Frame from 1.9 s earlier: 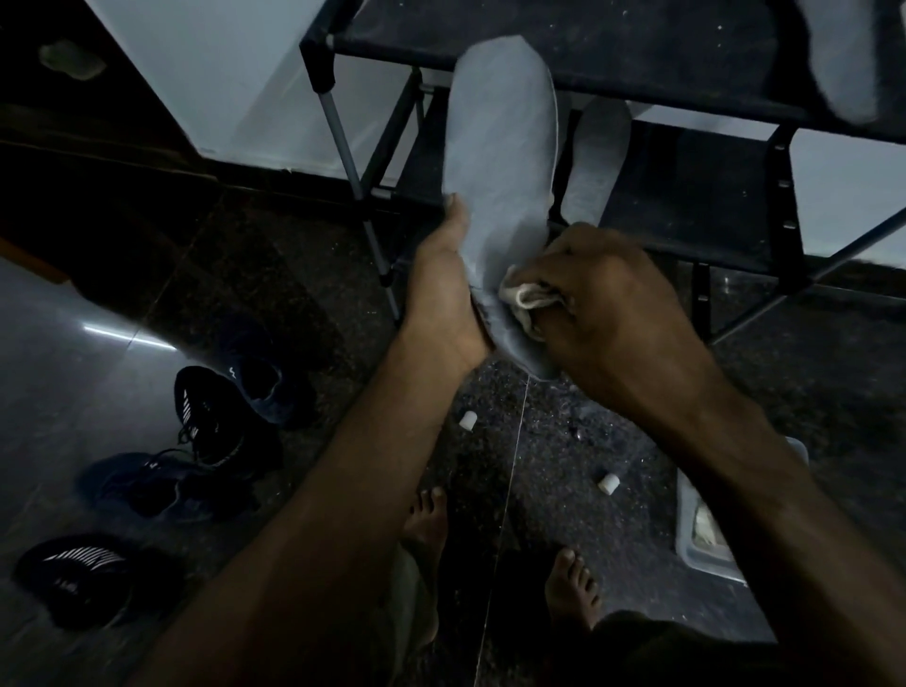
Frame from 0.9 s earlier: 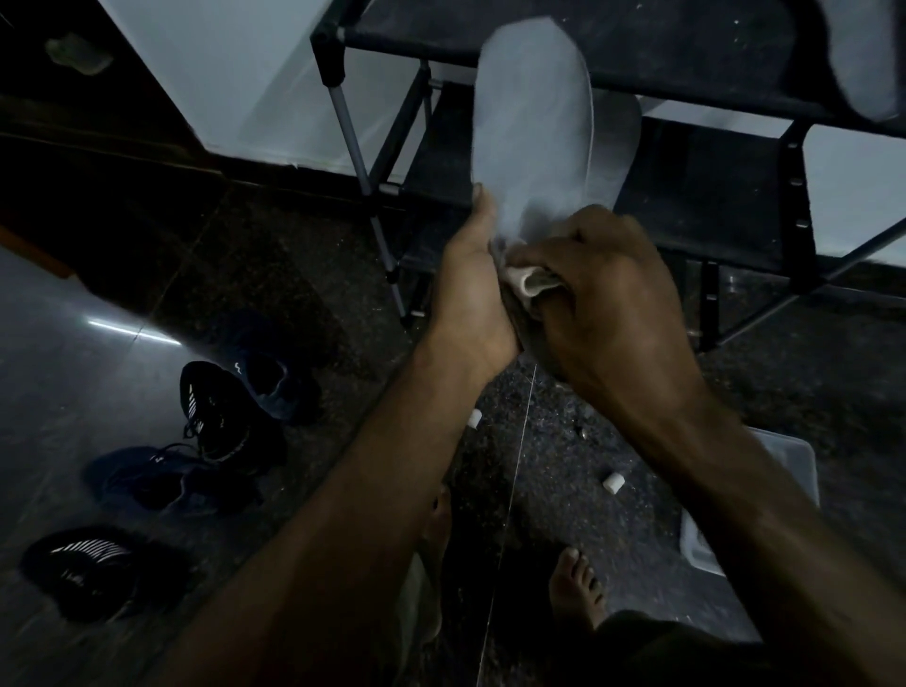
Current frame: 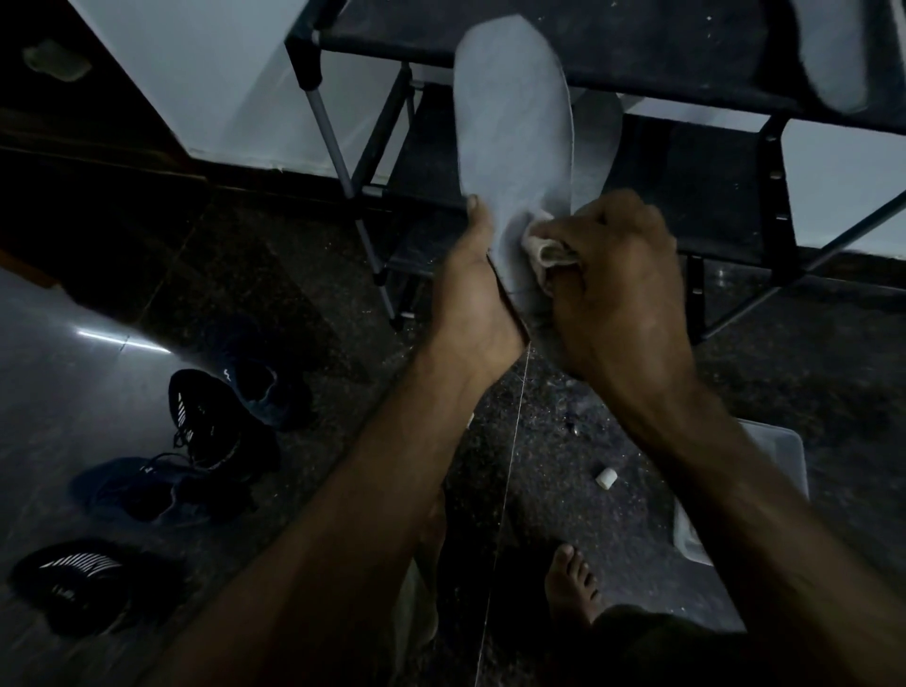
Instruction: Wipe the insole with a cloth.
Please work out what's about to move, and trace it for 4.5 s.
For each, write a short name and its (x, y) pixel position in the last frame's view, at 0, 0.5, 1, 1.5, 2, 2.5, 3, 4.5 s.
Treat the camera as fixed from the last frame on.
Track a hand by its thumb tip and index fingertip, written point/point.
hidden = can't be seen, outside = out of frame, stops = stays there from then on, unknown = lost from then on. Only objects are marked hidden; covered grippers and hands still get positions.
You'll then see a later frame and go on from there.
plain gray insole with heel seams: (518, 184) (523, 191) (524, 194) (520, 191) (512, 189) (506, 189) (500, 197) (476, 173)
crumpled white cloth: (545, 249) (510, 266) (510, 265) (525, 259) (552, 252) (542, 257) (507, 286) (540, 256)
left hand: (480, 203)/(557, 221) (483, 210)/(548, 227) (487, 211)/(555, 236) (482, 209)/(549, 230) (469, 207)/(543, 221) (465, 207)/(537, 224) (462, 207)/(533, 225) (471, 200)/(535, 194)
right hand: (545, 230)/(537, 241) (513, 261)/(503, 267) (513, 255)/(504, 259) (527, 245)/(520, 252) (554, 248)/(555, 244) (541, 256)/(540, 251) (511, 283)/(501, 270) (537, 239)/(530, 245)

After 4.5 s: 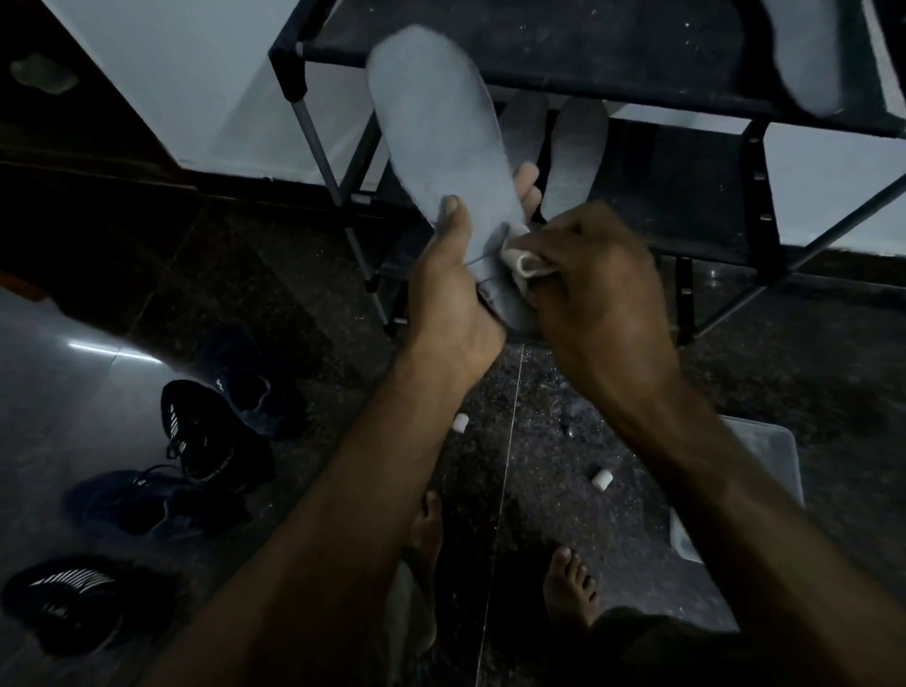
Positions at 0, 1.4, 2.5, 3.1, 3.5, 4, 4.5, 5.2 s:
plain gray insole with heel seams: (460, 181) (458, 188) (480, 206) (475, 211) (432, 196) (434, 201) stops
crumpled white cloth: (524, 262) (487, 293) (542, 256) (563, 227) (506, 271) (493, 291) (485, 301) (488, 298)
left hand: (455, 207)/(519, 200) (448, 211)/(514, 202) (466, 212)/(530, 211) (499, 214)/(554, 205) (457, 203)/(518, 185) (458, 203)/(519, 183) (456, 200)/(514, 182) (453, 204)/(509, 188)
right hand: (520, 246)/(515, 252) (474, 281)/(470, 268) (539, 242)/(535, 250) (555, 231)/(544, 203) (498, 264)/(492, 255) (483, 279)/(471, 274) (474, 295)/(462, 291) (487, 288)/(476, 282)

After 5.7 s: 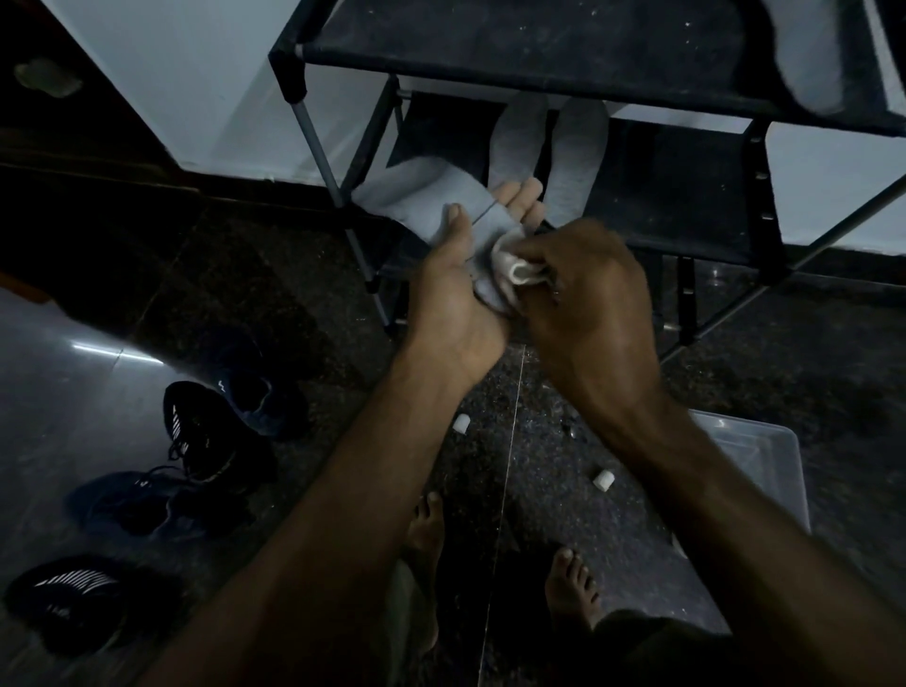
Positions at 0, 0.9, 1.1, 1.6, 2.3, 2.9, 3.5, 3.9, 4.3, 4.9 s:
plain gray insole with heel seams: (437, 208) (467, 219) (470, 215) (456, 214) (456, 214) (458, 219) (471, 214) (501, 230) (648, 68) outside
crumpled white cloth: (515, 268) (543, 265) (509, 274) (552, 254) (522, 271) (563, 265) (582, 300) (589, 336) (738, 206) (831, 40)
left hand: (460, 207)/(520, 195) (455, 208)/(515, 196) (461, 208)/(528, 200) (474, 210)/(536, 199) (477, 211)/(536, 201) (476, 213)/(532, 203) (451, 219)/(468, 201) (473, 226)/(484, 211) (619, 42)/(648, 37) outside
right hand: (513, 258)/(505, 251) (532, 259)/(539, 253) (494, 269)/(506, 261) (535, 247)/(557, 244) (509, 258)/(522, 261) (538, 256)/(555, 252) (557, 300)/(574, 285) (564, 336)/(576, 308) (708, 202)/(723, 179) (801, 33)/(827, 22)

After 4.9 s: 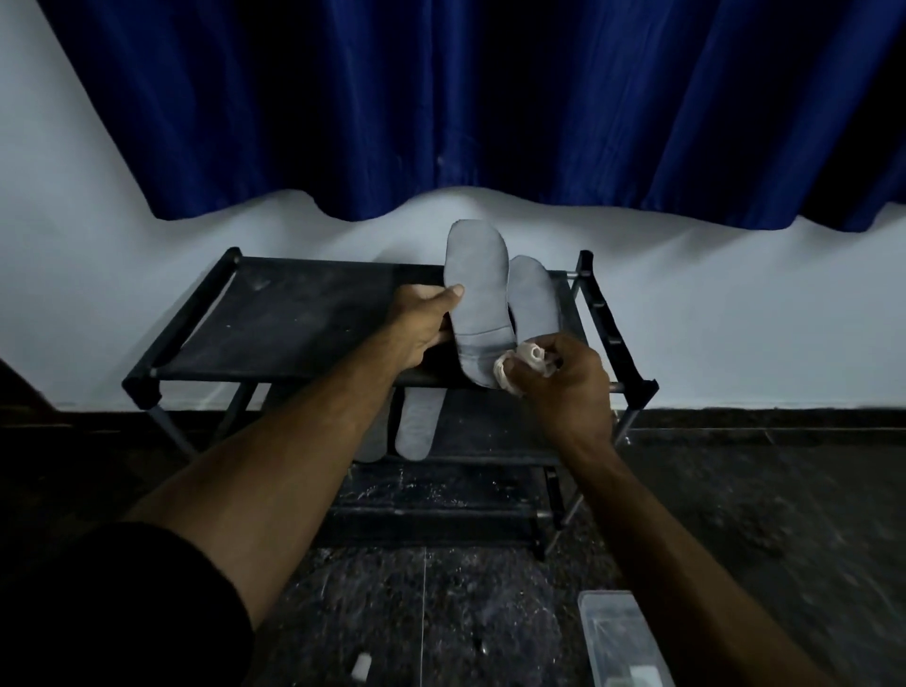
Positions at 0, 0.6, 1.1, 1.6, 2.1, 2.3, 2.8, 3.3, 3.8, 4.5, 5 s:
plain gray insole with heel seams: (480, 302) (475, 322) (476, 319) (473, 317) stops
crumpled white cloth: (524, 363) (514, 364) (512, 366) (511, 367) (503, 388) (482, 413) (458, 468) (447, 460) (460, 465) (449, 568) (358, 626)
patterned gray insole: (420, 416) (420, 416) (420, 416) (420, 416) (420, 416) (420, 416) (420, 416) (420, 416) (436, 436) (391, 543) (281, 593)
left hand: (461, 289)/(459, 295) (456, 299)/(453, 314) (456, 311)/(449, 317) (452, 308)/(444, 318) (423, 286)/(440, 317) (397, 303)/(413, 321) (378, 443)/(386, 448) (405, 437)/(404, 444) (422, 474)/(416, 472) (340, 540)/(374, 551) (226, 511)/(332, 496)
right hand: (505, 359)/(518, 352) (498, 365)/(505, 354) (495, 366)/(507, 355) (492, 366)/(506, 355) (484, 382)/(496, 374) (465, 409)/(476, 402) (443, 466)/(454, 459) (436, 455)/(442, 455) (448, 463)/(452, 460) (426, 568)/(432, 555) (332, 636)/(340, 610)

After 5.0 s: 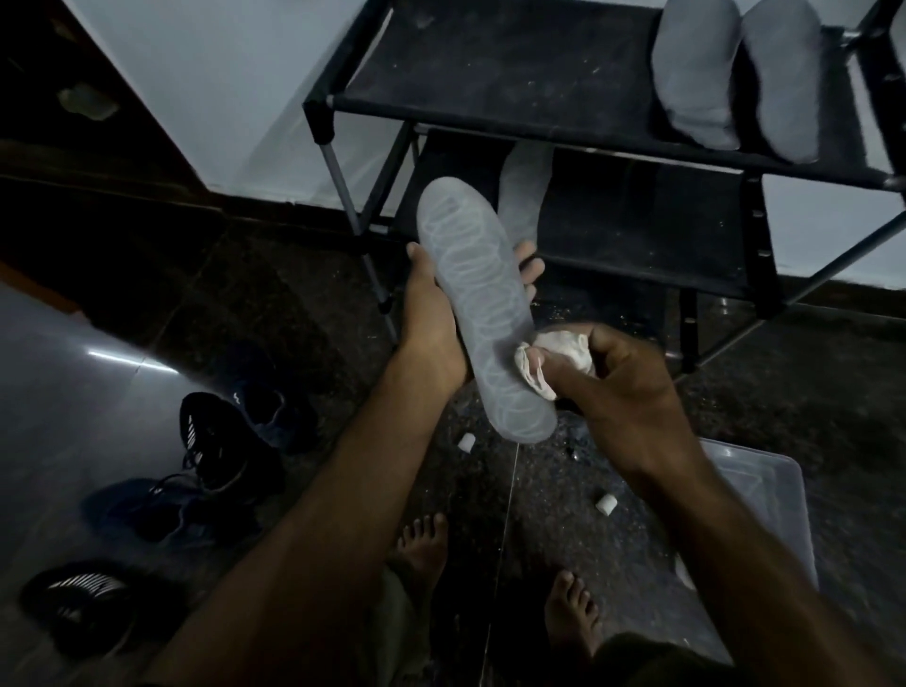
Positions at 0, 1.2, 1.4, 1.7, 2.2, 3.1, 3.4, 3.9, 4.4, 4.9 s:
crumpled white cloth: (555, 357) (575, 301) (585, 289) (600, 283) (630, 274) (628, 265) (628, 265) (643, 262) stops
patterned gray insole: (487, 309) (569, 359) (577, 355) (573, 359) (584, 363) (589, 377) (585, 382) (586, 387) (600, 392) (599, 392)
left hand: (412, 244)/(511, 254) (540, 271)/(584, 295) (555, 265)/(596, 288) (540, 262)/(579, 276) (550, 262)/(614, 283) (564, 276)/(629, 298) (576, 272)/(626, 294) (575, 279)/(633, 303) (589, 284)/(649, 315) (594, 285)/(652, 317)
right hand: (533, 357)/(531, 344) (589, 300)/(572, 283) (579, 280)/(570, 281) (610, 278)/(594, 267) (634, 261)/(629, 257) (633, 257)/(623, 253) (623, 263)/(620, 257) (645, 257)/(640, 249) (655, 249)/(646, 241) (656, 256)/(645, 248)

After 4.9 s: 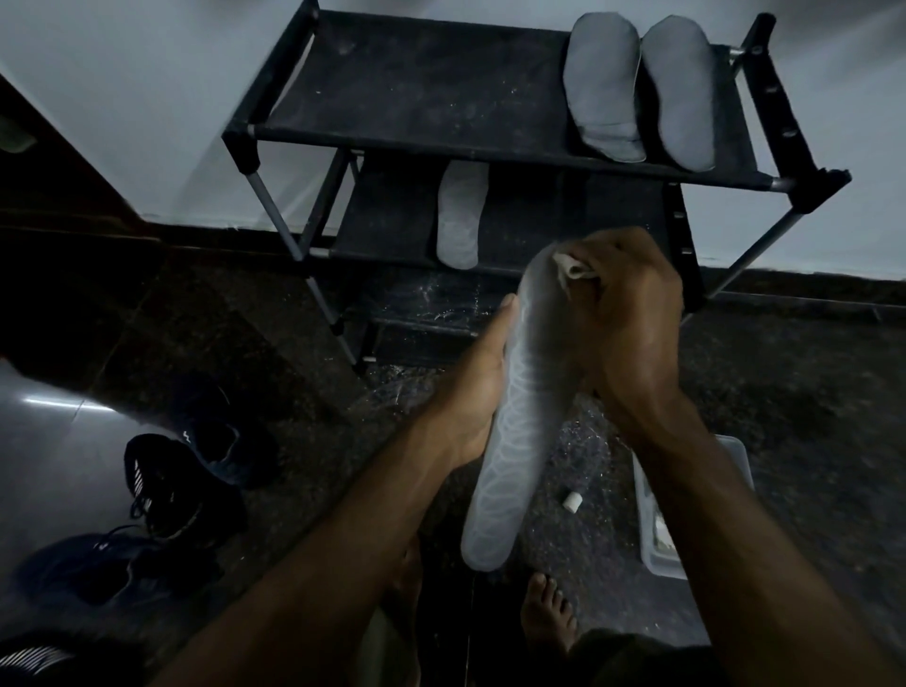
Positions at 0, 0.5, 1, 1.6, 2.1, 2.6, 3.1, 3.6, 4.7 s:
crumpled white cloth: (569, 268) (562, 264) (530, 279) (531, 285) (536, 282) (535, 281) (520, 283) (520, 277) (554, 269)
patterned gray insole: (527, 404) (528, 401) (516, 399) (507, 396) (507, 395) (505, 392) (502, 397) (499, 387) (505, 380)
left hand: (521, 298)/(577, 325) (520, 297)/(570, 326) (508, 292)/(566, 317) (499, 289)/(556, 317) (498, 288)/(554, 319) (499, 289)/(548, 313) (503, 292)/(551, 318) (500, 283)/(549, 320) (502, 282)/(562, 303)
right hand: (577, 267)/(567, 258) (565, 259)/(559, 253) (532, 272)/(528, 266) (529, 275)/(524, 273) (534, 274)/(536, 272) (532, 273)/(527, 270) (527, 279)/(518, 268) (540, 278)/(519, 264) (554, 258)/(551, 259)

